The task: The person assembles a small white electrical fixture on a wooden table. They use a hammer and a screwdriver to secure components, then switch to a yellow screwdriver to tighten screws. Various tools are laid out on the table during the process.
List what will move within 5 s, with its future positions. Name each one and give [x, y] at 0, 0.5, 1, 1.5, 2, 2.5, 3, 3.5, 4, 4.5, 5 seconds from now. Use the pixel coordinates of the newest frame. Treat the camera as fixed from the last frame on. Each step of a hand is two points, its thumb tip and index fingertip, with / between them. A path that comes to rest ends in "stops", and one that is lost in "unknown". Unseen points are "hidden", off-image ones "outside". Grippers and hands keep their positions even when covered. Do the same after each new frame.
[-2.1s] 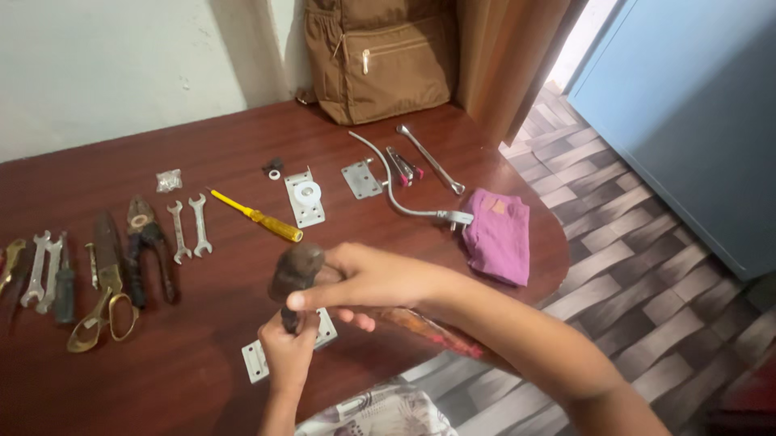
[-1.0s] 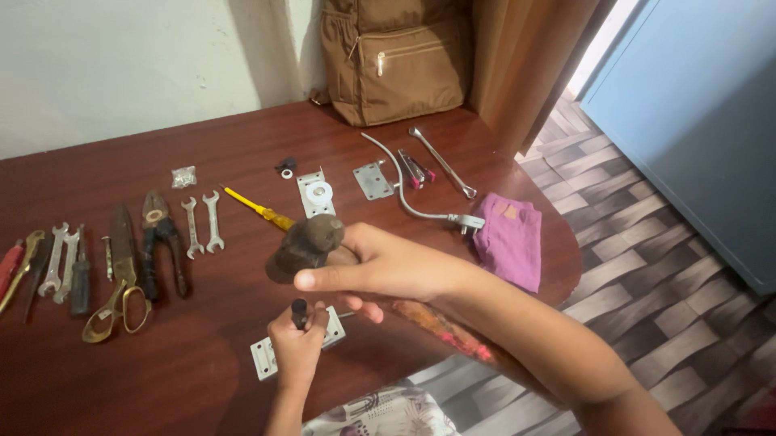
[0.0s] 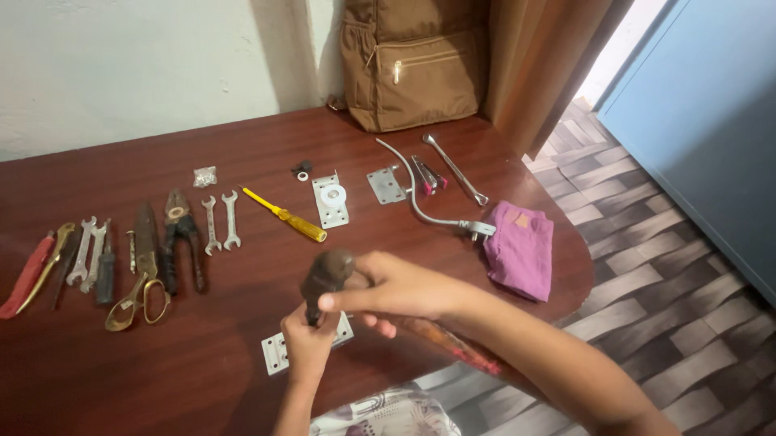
wooden-handled hammer: [439, 337] [437, 343] [433, 348] [424, 352] [440, 290] [459, 282] stops
black-handled screwdriver: [313, 319] [318, 316] [315, 316] [312, 317] [309, 317] [311, 308] [302, 300] [311, 295] [295, 289] [360, 290] [338, 343]
metal plate with white roller: [308, 342] [308, 342] [308, 342] [308, 342] [308, 342] [308, 342] [308, 342] [308, 342] [308, 342] [308, 342] [283, 335]
left hand: [334, 303]/[325, 319] [337, 302]/[328, 316] [336, 301]/[333, 308] [334, 302]/[335, 308] [335, 309]/[319, 331] [329, 308]/[325, 317] [322, 303]/[309, 319] [320, 289]/[317, 303] [316, 294]/[308, 283] [246, 332]/[227, 321] [267, 336]/[246, 345]
right hand: [327, 304]/[364, 316] [328, 309]/[360, 318] [324, 311]/[363, 325] [321, 310]/[359, 323] [379, 271]/[386, 257] [399, 254]/[394, 177] [399, 143]/[403, 61] [348, 204]/[348, 126] [288, 306]/[300, 276] [348, 301]/[351, 292] [321, 349]/[316, 342]

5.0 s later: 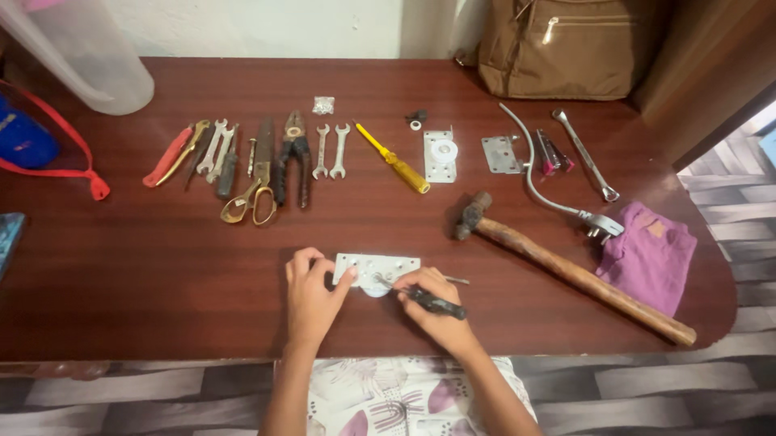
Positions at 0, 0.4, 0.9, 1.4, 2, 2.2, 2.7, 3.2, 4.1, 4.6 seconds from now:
black-handled screwdriver: [421, 297] [411, 294] [407, 287] [414, 287] [421, 281] [430, 279] [415, 290] [416, 292] [395, 303] [403, 302]
metal plate with white roller: [377, 271] [369, 271] [365, 268] [366, 270] [369, 270] [368, 271] [364, 272] [356, 265] stops
thin metal rod: [453, 280] [453, 280] [453, 280] [453, 280] [453, 280] [449, 276] [439, 268] [431, 269] stops
left hand: [354, 273]/[334, 275] [344, 270]/[326, 271] [339, 266]/[320, 274] [344, 269]/[324, 274] [349, 272]/[328, 284] [349, 274]/[326, 293] [364, 291]/[342, 265] [357, 283]/[336, 259] stops
right hand: [403, 298]/[400, 290] [382, 289]/[387, 283] [377, 281]/[380, 276] [382, 281]/[386, 279] [387, 278]/[391, 276] [391, 274]/[394, 270] [380, 277]/[384, 271] [377, 279]/[375, 274] [366, 281]/[361, 287] [375, 282]/[366, 291]

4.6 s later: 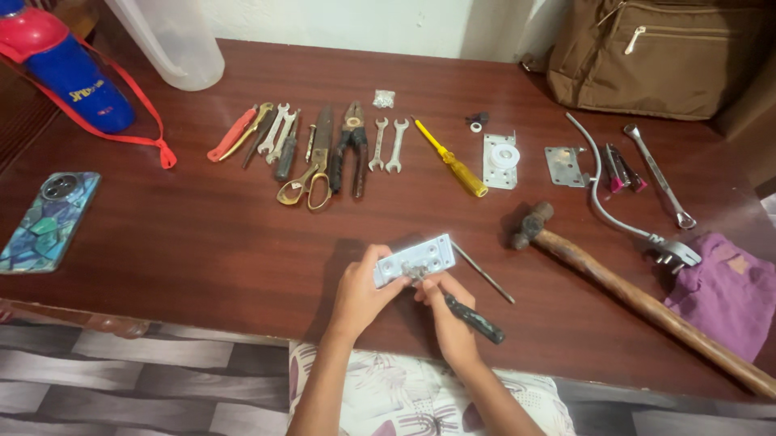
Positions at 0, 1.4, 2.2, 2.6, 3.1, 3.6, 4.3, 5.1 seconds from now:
black-handled screwdriver: [456, 306] [452, 304] [458, 294] [459, 294] [451, 302] [455, 294] [454, 289] [475, 283]
left hand: [406, 279]/[389, 257] [400, 277]/[391, 254] [394, 263]/[389, 255] [389, 262]/[385, 257] stops
right hand: [428, 282]/[418, 290] [422, 281]/[413, 289] [423, 279]/[419, 280] [424, 279]/[429, 273] [422, 284]/[424, 275] [422, 283]/[425, 278] [418, 276]/[420, 273] [441, 264]/[439, 262]

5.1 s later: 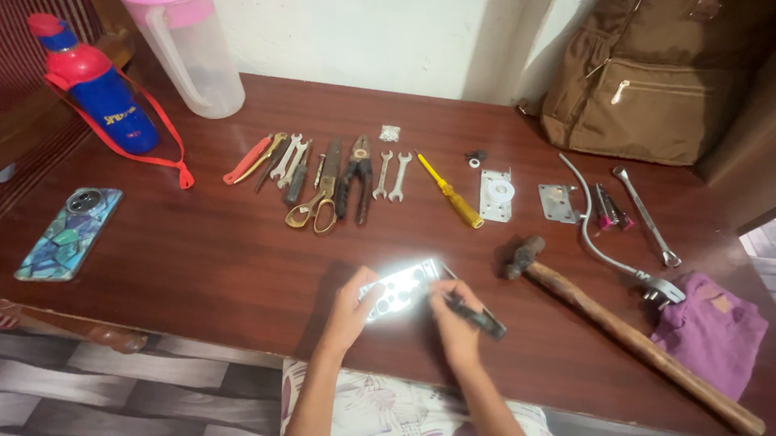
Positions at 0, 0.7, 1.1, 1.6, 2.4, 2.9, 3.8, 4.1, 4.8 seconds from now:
black-handled screwdriver: [467, 310] [474, 279] [482, 288] [479, 287] [423, 318] [424, 326] [409, 331] [436, 328] [390, 339]
left hand: [382, 285]/[379, 285] [377, 284]/[375, 288] [379, 286]/[377, 289] [379, 287]/[377, 289] [382, 285]/[381, 282] [390, 293]/[386, 284] stops
right hand: [435, 290]/[434, 288] [439, 282]/[437, 281] [446, 287]/[440, 295] [485, 299]/[491, 275] [420, 336]/[414, 333] [425, 339]/[429, 302] [414, 355]/[413, 317] [438, 339]/[442, 303] [398, 364]/[393, 327]

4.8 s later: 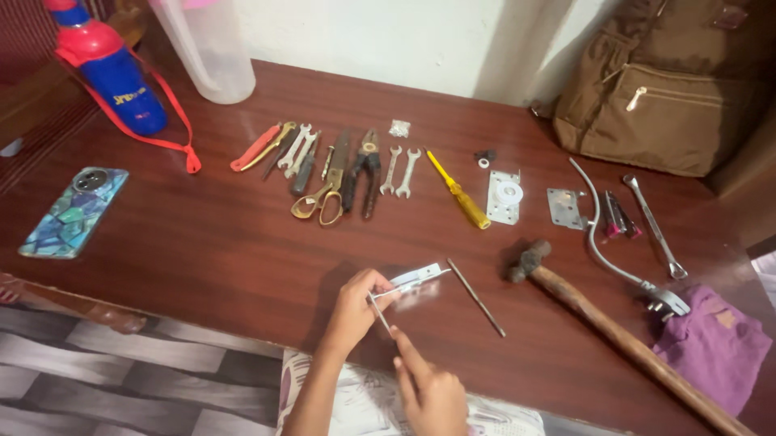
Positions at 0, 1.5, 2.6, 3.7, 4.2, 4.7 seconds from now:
black-handled screwdriver: [393, 335] [455, 327] [479, 318] [494, 338] [492, 342] [488, 352]
metal plate with white roller: [410, 281] [397, 280] [400, 287] [417, 309] stops
left hand: [397, 293]/[385, 291] [381, 275]/[375, 282] [386, 283]/[381, 287] [406, 301]/[382, 304] stops
right hand: [400, 361]/[396, 324] [460, 342]/[454, 321] [471, 324]/[469, 307] [450, 321]/[450, 321] [452, 322]/[451, 320] [451, 332]/[446, 327]

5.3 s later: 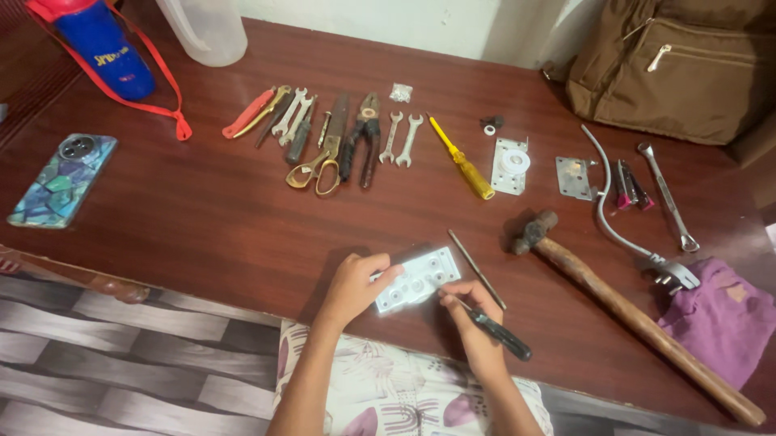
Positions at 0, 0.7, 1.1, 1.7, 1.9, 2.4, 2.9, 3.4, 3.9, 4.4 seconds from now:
black-handled screwdriver: [486, 322] [484, 321] [485, 319] [468, 314] stops
metal plate with white roller: [416, 281] [417, 278] [415, 275] [425, 270] stops
left hand: [401, 269]/[378, 276] [401, 267]/[379, 276] [400, 266]/[382, 269] [423, 273]/[423, 269] [416, 276]/[429, 270] [417, 276]/[418, 272] [416, 280]/[417, 276] [409, 277]/[415, 271] [404, 272]/[410, 267] [425, 280]/[424, 276]
right hand: [448, 297]/[444, 292] [446, 300]/[443, 295] [449, 295]/[445, 290] [450, 282]/[448, 267] stops

